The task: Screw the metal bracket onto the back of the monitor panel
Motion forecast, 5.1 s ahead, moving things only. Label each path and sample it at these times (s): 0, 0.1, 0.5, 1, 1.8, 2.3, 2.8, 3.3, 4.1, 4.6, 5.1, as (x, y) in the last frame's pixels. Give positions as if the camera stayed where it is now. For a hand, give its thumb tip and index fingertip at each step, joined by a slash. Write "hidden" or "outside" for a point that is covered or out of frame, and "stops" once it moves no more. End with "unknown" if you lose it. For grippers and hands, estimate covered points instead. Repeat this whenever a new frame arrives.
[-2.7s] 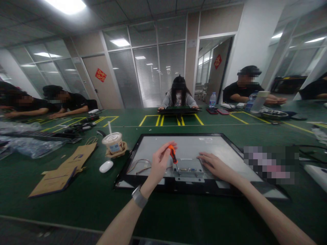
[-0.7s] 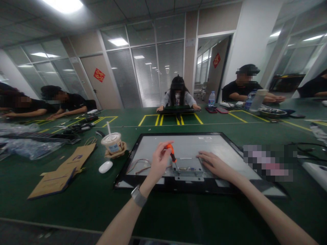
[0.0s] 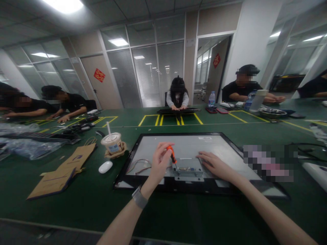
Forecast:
left hand: (171, 149)/(174, 146) (170, 148)/(174, 144) (171, 150)/(174, 146) (171, 151)/(174, 144) (172, 150)/(174, 144) (169, 149)/(173, 143) (170, 150)/(172, 146) (169, 150)/(171, 142) (173, 152)/(174, 144) (177, 155)/(177, 147) (174, 153)/(175, 145)

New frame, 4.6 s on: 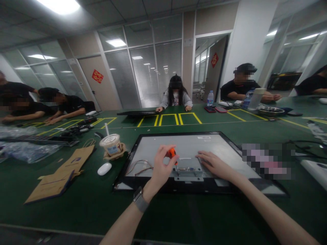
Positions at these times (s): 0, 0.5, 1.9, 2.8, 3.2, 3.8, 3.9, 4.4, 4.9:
orange and black screwdriver: (175, 160) (174, 160) (173, 159) (180, 159) (182, 160) (185, 160) (186, 158) (196, 154) (192, 159)
left hand: (176, 155)/(176, 147) (173, 153)/(174, 145) (173, 153)/(174, 146) (178, 155)/(173, 149) (180, 156)/(175, 151) (182, 157)/(181, 149) (182, 154)/(184, 147) (199, 152)/(202, 145) (189, 150)/(194, 144)

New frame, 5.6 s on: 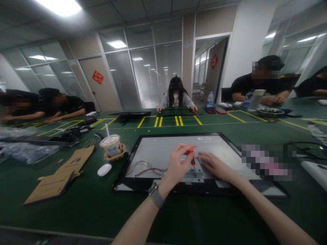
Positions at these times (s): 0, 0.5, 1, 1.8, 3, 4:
orange and black screwdriver: (193, 161) (190, 158) (188, 158) (185, 158) (190, 159) (189, 159)
left hand: (193, 153)/(197, 147) (187, 147)/(193, 144) (184, 150)/(189, 142) (179, 148)/(183, 143) (188, 151)/(192, 145) (185, 151)/(191, 145)
right hand: (202, 163)/(195, 158) (202, 163)/(195, 157) (210, 164)/(204, 160) (216, 164)/(211, 159) (211, 165)/(206, 161) (201, 159)/(194, 154)

